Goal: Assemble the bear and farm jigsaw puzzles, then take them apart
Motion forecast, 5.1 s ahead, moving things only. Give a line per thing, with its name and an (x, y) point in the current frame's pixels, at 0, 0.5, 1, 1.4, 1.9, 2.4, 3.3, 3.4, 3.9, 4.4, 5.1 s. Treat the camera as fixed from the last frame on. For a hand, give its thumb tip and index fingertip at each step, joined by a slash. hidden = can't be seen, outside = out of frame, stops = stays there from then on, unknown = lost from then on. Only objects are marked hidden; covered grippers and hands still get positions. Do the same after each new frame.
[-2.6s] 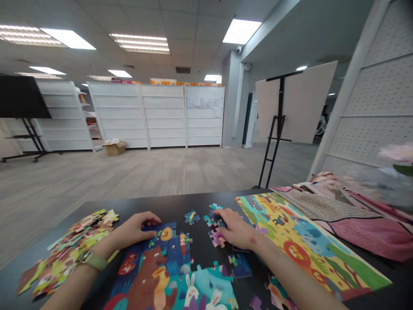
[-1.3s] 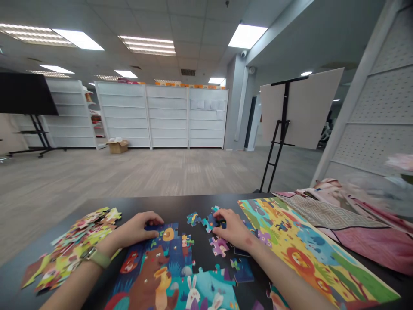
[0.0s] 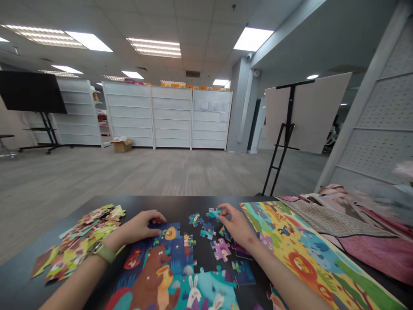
lilac puzzle piece with bird picture: (221, 250) (221, 250) (221, 250) (221, 250) (221, 250) (221, 250) (222, 236) (227, 220) (227, 224) (221, 230) (202, 239)
turquoise puzzle piece: (214, 214) (205, 234) (202, 245) (199, 261) (200, 261) stops
left hand: (161, 233)/(165, 224) (161, 232)/(165, 224) (161, 233)/(165, 223) (160, 233)/(164, 223) (161, 233)/(165, 223) (178, 240)/(181, 237) (193, 296)/(199, 272) (193, 298)/(198, 272) (188, 280)/(193, 271) (188, 271)/(191, 263) (189, 259)/(204, 238)
right hand: (220, 216)/(218, 210) (211, 233)/(201, 227) (205, 247)/(197, 236) (202, 252)/(200, 247) (204, 260)/(200, 254) (234, 223)/(225, 225) (226, 228)/(223, 228) (233, 215)/(228, 214) (232, 216)/(226, 218) (224, 220)/(221, 219) (207, 229)/(204, 228)

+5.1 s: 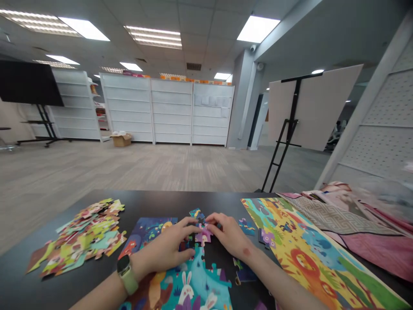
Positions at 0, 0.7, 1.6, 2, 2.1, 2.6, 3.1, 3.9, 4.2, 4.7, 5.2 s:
blue and turquoise puzzle piece: (202, 225) (218, 223) (198, 232) (195, 229) (195, 228) (196, 235) (197, 237) (198, 241) (198, 241) hidden hidden
lilac puzzle piece with bird picture: (203, 235) (202, 233) (213, 236) (214, 224) (214, 224) (215, 224) (215, 224) (209, 236) stops
left hand: (190, 254)/(206, 234) (190, 246)/(204, 234) (201, 222)/(201, 217) (193, 218)/(195, 216) (194, 220)/(195, 215) (194, 232)/(197, 225) (194, 229)/(199, 228) (191, 243)/(199, 229) (193, 245)/(205, 238) (191, 246)/(211, 249) (193, 292)/(208, 246)
right hand: (208, 224)/(205, 224) (222, 231)/(216, 217) (211, 239)/(201, 221) (219, 228)/(213, 227) (218, 226)/(213, 226) (216, 228)/(210, 227) (218, 233)/(211, 221) (214, 245)/(208, 243) (212, 245)/(207, 242) (244, 214)/(230, 214) (247, 222)/(239, 224)

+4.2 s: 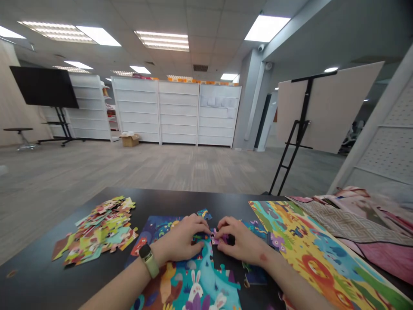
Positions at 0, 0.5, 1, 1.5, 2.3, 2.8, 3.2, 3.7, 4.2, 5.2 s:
dark purple edge puzzle piece: hidden (253, 248) (253, 248) (246, 245) (236, 253) (235, 253) (235, 253) (235, 253) hidden hidden
pink and teal puzzle piece: hidden (299, 307) (299, 307) (299, 307) (299, 307) (299, 307) (299, 307) (303, 309) (239, 248) (219, 262)
lilac puzzle piece with castle windows: (277, 243) hidden hidden hidden hidden (278, 239) (266, 248) stops
left hand: (201, 245)/(213, 238) (200, 246)/(219, 249) (202, 291)/(216, 247) (201, 292)/(215, 245) (203, 294)/(215, 245) (201, 290)/(214, 245) (201, 289)/(215, 245) (201, 294)/(214, 246) (200, 293)/(213, 245) (202, 289)/(215, 253)
right hand: (220, 246)/(215, 243) (253, 217)/(238, 216) (255, 225)/(247, 226) (255, 254)/(246, 240) (241, 253)/(235, 243) (276, 238)/(265, 227) (279, 257)/(266, 238) outside/(282, 287) (230, 243)/(231, 231) (221, 250)/(223, 251)

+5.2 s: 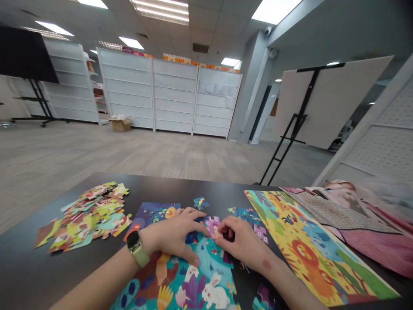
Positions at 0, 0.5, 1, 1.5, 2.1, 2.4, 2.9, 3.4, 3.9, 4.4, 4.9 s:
dark purple edge puzzle piece: hidden (241, 232) (235, 238) (229, 248) (230, 245) stops
purple, teal and green puzzle piece: (263, 299) (263, 299) (263, 299) (263, 299) (266, 305) hidden hidden hidden (239, 269) (237, 270) (237, 267)
left hand: (200, 273)/(213, 239) (199, 265)/(213, 239) (199, 266)/(213, 239) (200, 266)/(213, 239) (199, 265)/(213, 240) (198, 264)/(212, 241) (198, 267)/(211, 240) (199, 267)/(212, 239) (201, 268)/(213, 240) stops
right hand: (218, 237)/(220, 237) (249, 237)/(239, 225) (240, 249)/(238, 234) (234, 248)/(233, 236) outside/(255, 268) unknown

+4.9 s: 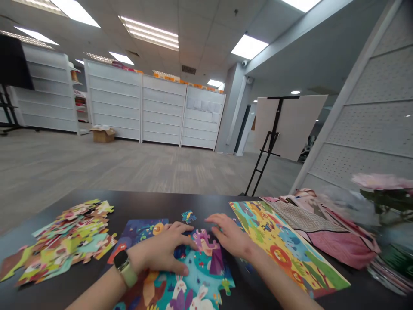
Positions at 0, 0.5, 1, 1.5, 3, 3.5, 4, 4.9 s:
teal puzzle piece with yellow flowers: (222, 223) (224, 222) (226, 221) (224, 225) hidden hidden (229, 307) hidden
dark blue corner puzzle piece: (248, 259) (248, 259) (248, 259) (248, 259) (248, 259) (248, 259) (248, 259) (215, 232)
right hand: (213, 229)/(204, 223) (202, 218)/(195, 208) (234, 219)/(228, 216) (227, 228)/(221, 219) unknown

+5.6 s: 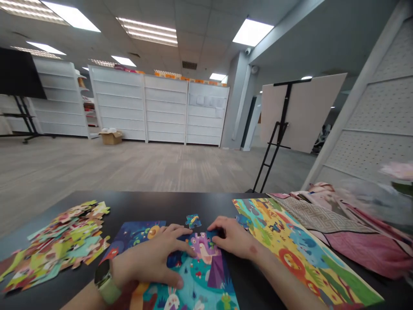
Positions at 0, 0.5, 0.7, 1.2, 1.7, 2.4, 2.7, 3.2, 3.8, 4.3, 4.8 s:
dark blue corner puzzle piece: (214, 239) (215, 238) (214, 238) (214, 236) (218, 213) stops
lilac puzzle piece with castle windows: (248, 243) (248, 243) (248, 243) (248, 243) (248, 243) (234, 234) (221, 232) (212, 236) (212, 238) (212, 240) (211, 241)
right hand: (216, 238)/(208, 233) (214, 243)/(210, 233) (214, 242)/(210, 233) (214, 231)/(210, 227) (248, 223)/(243, 221) (230, 232)/(225, 226) (218, 230)/(223, 226) (211, 234)/(217, 229) (215, 239)/(216, 233) (214, 235)/(216, 231) (221, 219)/(219, 214)

